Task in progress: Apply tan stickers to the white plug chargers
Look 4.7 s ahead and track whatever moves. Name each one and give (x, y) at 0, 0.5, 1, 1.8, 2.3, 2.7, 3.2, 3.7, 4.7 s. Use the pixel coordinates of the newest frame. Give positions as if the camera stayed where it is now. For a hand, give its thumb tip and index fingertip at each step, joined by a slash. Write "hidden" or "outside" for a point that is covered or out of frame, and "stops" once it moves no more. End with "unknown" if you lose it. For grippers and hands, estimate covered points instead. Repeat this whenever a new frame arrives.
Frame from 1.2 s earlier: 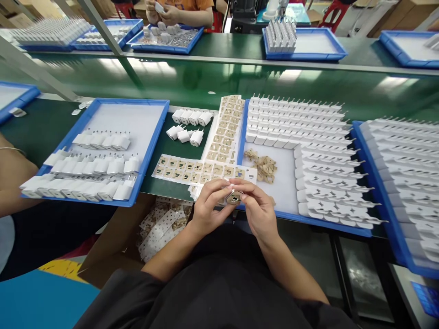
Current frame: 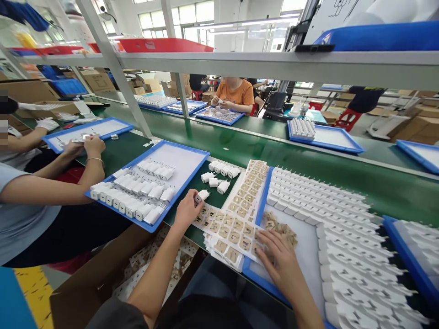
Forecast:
white plug charger: (202, 196) (201, 168) (201, 174) (199, 179) stops
white plug charger: (272, 199) (272, 199) (272, 199) (272, 199) (272, 199) (272, 199) (272, 199) (272, 199) (242, 229)
sheet of tan stickers: (226, 228) (226, 228) (226, 228) (220, 237) (221, 232) (228, 229) (226, 233) (224, 231) (227, 230)
tan sticker: hidden hidden hidden hidden hidden hidden hidden (287, 241) (275, 252)
left hand: (201, 201)/(198, 196) (202, 174)/(196, 168) (201, 179)/(198, 173) (249, 235)/(254, 225) (251, 238)/(254, 227) (257, 238)/(258, 234) (262, 237)/(258, 242) (258, 227)/(256, 228) (248, 241)/(241, 218)
right hand: (260, 248)/(257, 236) (260, 249)/(255, 241) (259, 250)/(255, 242) (265, 245)/(261, 234) (270, 244)/(262, 234) (274, 245)/(269, 237) (267, 245)/(261, 237) (291, 249)/(290, 247) (281, 253)/(280, 252)

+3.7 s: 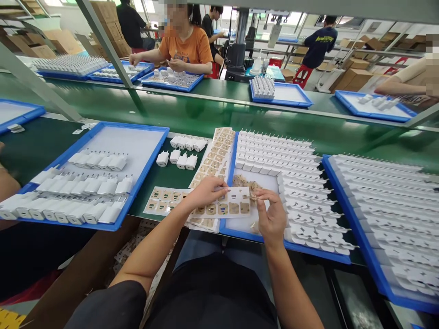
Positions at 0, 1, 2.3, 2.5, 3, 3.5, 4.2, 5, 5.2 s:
white plug charger: (239, 164) (210, 196) (217, 223) (217, 224) (218, 224) (217, 225) (216, 222) (215, 222) (205, 208)
tan sticker: (253, 195) (244, 206) (222, 225) (222, 225) (221, 225) (219, 228) (219, 228) (216, 225) (234, 225)
left hand: (228, 189)/(227, 191) (218, 205)/(210, 187) (222, 237)/(222, 214) (222, 237)/(222, 214) (222, 237)/(222, 216) (222, 237)/(222, 216) (221, 228)/(217, 224) (220, 232)/(213, 218) (209, 217)/(202, 204)
right hand: (257, 200)/(255, 199) (248, 205)/(248, 205) (230, 217)/(232, 218) (229, 218)/(231, 218) (228, 219)/(230, 219) (224, 221)/(227, 221) (219, 222)/(220, 215) (219, 226)/(217, 225) (237, 216)/(237, 211)

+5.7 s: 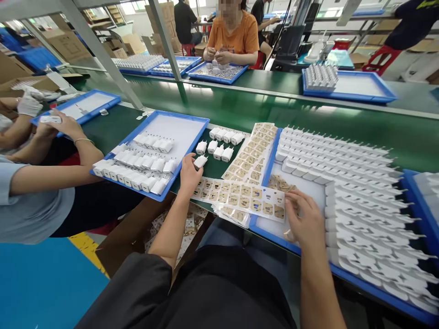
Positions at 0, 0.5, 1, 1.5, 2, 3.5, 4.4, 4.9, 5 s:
white plug charger: (288, 166) (288, 166) (288, 166) (288, 166) (288, 166) (288, 166) (260, 221) stops
sheet of tan stickers: (235, 196) (235, 195) (234, 196) (234, 201) (227, 201) stops
tan sticker: hidden hidden hidden hidden (314, 203) (263, 243) (266, 222) stops
left hand: (200, 167)/(196, 155) (220, 177)/(218, 165) (257, 200)/(261, 182) (273, 210)/(278, 196) (271, 206)/(275, 192) (261, 228)/(255, 213) (260, 229)/(266, 211) stops
right hand: (288, 200)/(285, 195) (282, 201)/(280, 193) (282, 204)/(281, 192) (279, 212)/(274, 208) (314, 208)/(312, 208) (271, 239)/(271, 240) (276, 219)/(279, 220) stops

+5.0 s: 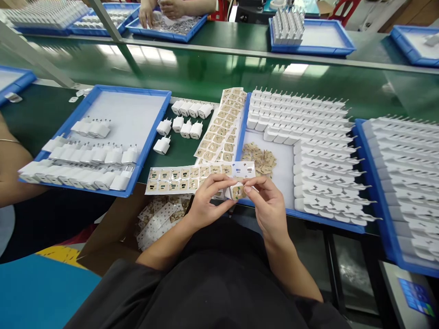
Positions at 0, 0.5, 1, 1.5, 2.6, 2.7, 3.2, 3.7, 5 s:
white plug charger: (233, 191) (233, 192) (231, 188) (230, 187) (174, 148) (173, 146) stops
sheet of tan stickers: (200, 177) (200, 177) (200, 177) (200, 177) (200, 177) (200, 177) (197, 181) (201, 184) (207, 166)
left hand: (234, 199)/(238, 182) (234, 197)/(237, 183) (234, 196)/(229, 181) (232, 195)/(233, 190) (177, 155)/(174, 146) (173, 152)/(171, 145) (218, 170)/(220, 159) (228, 171)/(230, 168) (275, 137)/(281, 128)
right hand: (245, 187)/(248, 187) (239, 188)/(242, 187) (236, 195)/(237, 183) (234, 191)/(236, 189) (266, 163)/(264, 156) (265, 166)/(262, 160) (248, 171)/(242, 163) (247, 174)/(241, 169) (262, 175)/(261, 176)

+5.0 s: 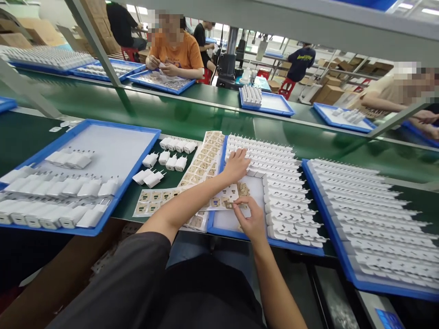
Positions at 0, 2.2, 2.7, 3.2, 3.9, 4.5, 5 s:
white plug charger: hidden (230, 204) (222, 195) (219, 195) (221, 196) stops
tan sticker: (230, 204) hidden (228, 218) (224, 206) (226, 199) stops
left hand: (246, 171)/(250, 164) (228, 210)/(228, 196) (224, 205)/(220, 192) (223, 204)/(216, 192) (223, 206)/(223, 191) stops

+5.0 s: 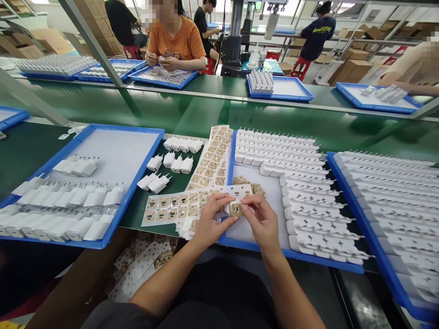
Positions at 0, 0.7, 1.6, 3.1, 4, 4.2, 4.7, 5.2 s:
white plug charger: (233, 207) (229, 205) (234, 207) (238, 208) (234, 213) (234, 212) (227, 208) (195, 193)
tan sticker: (235, 209) (231, 207) (236, 207) (240, 211) (235, 213) (235, 211) (259, 239) (259, 239)
left hand: (237, 217)/(235, 199) (237, 216)/(235, 201) (231, 213)/(234, 201) (237, 218)/(239, 201) (242, 223)/(241, 203) (241, 220)/(240, 203) (236, 217)/(230, 199) (198, 202)/(187, 190)
right hand: (244, 205)/(243, 205) (240, 205)/(240, 206) (235, 209)/(232, 197) (239, 208)/(238, 207) (241, 207)/(239, 205) (240, 211)/(237, 211) (265, 191)/(266, 179) (242, 204)/(241, 191)

